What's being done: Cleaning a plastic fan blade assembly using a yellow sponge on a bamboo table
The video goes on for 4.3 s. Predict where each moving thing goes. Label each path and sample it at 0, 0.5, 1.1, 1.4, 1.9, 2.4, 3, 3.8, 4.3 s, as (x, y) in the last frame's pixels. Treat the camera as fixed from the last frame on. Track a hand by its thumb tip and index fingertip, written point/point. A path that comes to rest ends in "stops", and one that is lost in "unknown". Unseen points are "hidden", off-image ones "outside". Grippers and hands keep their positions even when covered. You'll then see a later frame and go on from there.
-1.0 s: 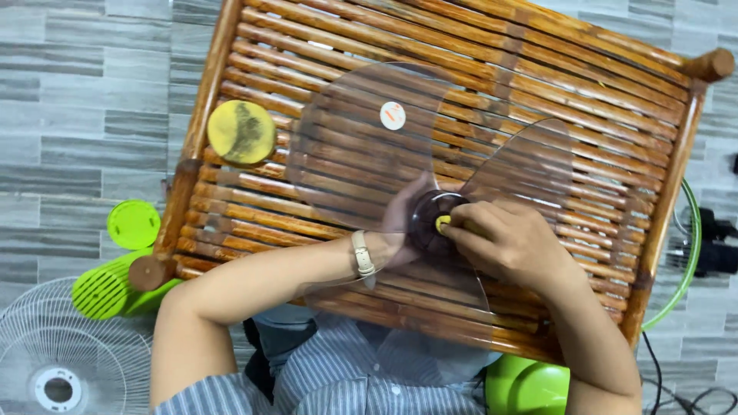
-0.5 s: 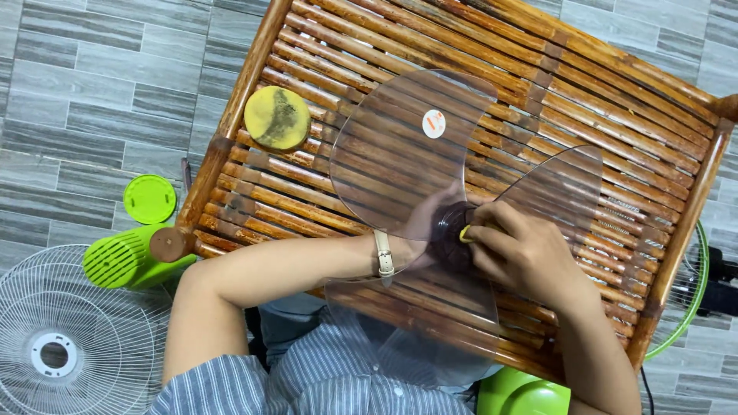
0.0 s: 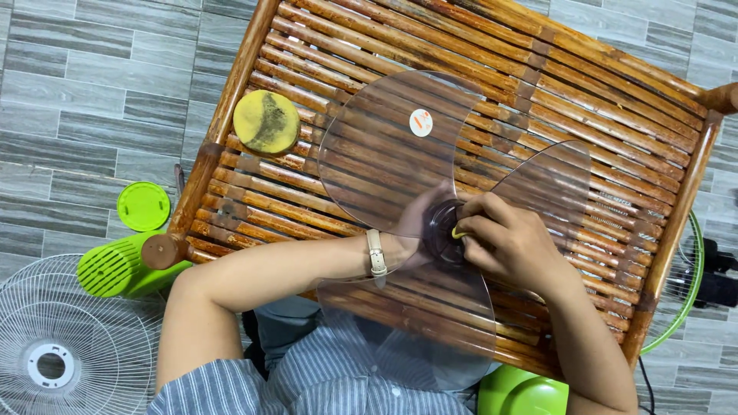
translucent three-blade plastic fan propeller: (452, 232) (455, 231) (462, 233) (469, 236) (475, 234) (468, 231) stops
thin round yellow sponge: (459, 232) (533, 245) (560, 258) (552, 252) (527, 231) (495, 256) (471, 345) (461, 339) (466, 335)
left hand: (451, 186)/(480, 198) (448, 179)/(485, 194) (458, 181)/(492, 204) (465, 198)/(471, 199) (445, 214)/(460, 194) (359, 198)/(357, 204) (457, 320)/(462, 313) (447, 341)/(444, 328) (449, 339)/(437, 322)
right hand: (465, 237)/(462, 233) (560, 237)/(550, 223) (594, 255)/(586, 242) (566, 236)/(541, 219) (551, 217)/(531, 185) (515, 237)/(512, 213) (468, 321)/(468, 316) (471, 316)/(464, 299) (468, 340)/(446, 320)

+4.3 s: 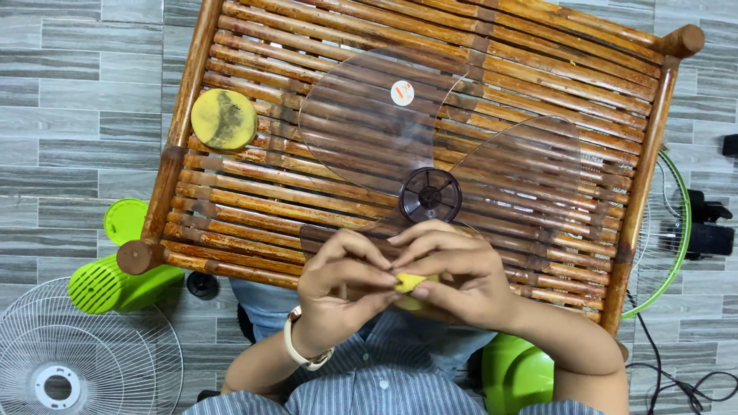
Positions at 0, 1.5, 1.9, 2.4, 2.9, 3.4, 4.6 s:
translucent three-blade plastic fan propeller: (429, 197) (429, 197) (429, 197) (429, 197) (429, 197) (429, 197) (426, 217)
thin round yellow sponge: (414, 287) (416, 311) (452, 354) (436, 365) (422, 374) (448, 277) (441, 210)
left hand: (398, 293)/(385, 278) (410, 320)/(406, 311) (407, 377)/(423, 356) (393, 346)/(383, 347) (398, 386)/(379, 405) (386, 279)/(391, 284) (396, 237)/(397, 210)
right hand: (415, 291)/(396, 277) (428, 343)/(419, 320) (437, 344)/(433, 335) (419, 364)/(410, 345) (424, 392)/(411, 389) (455, 284)/(445, 280) (445, 218)/(446, 212)

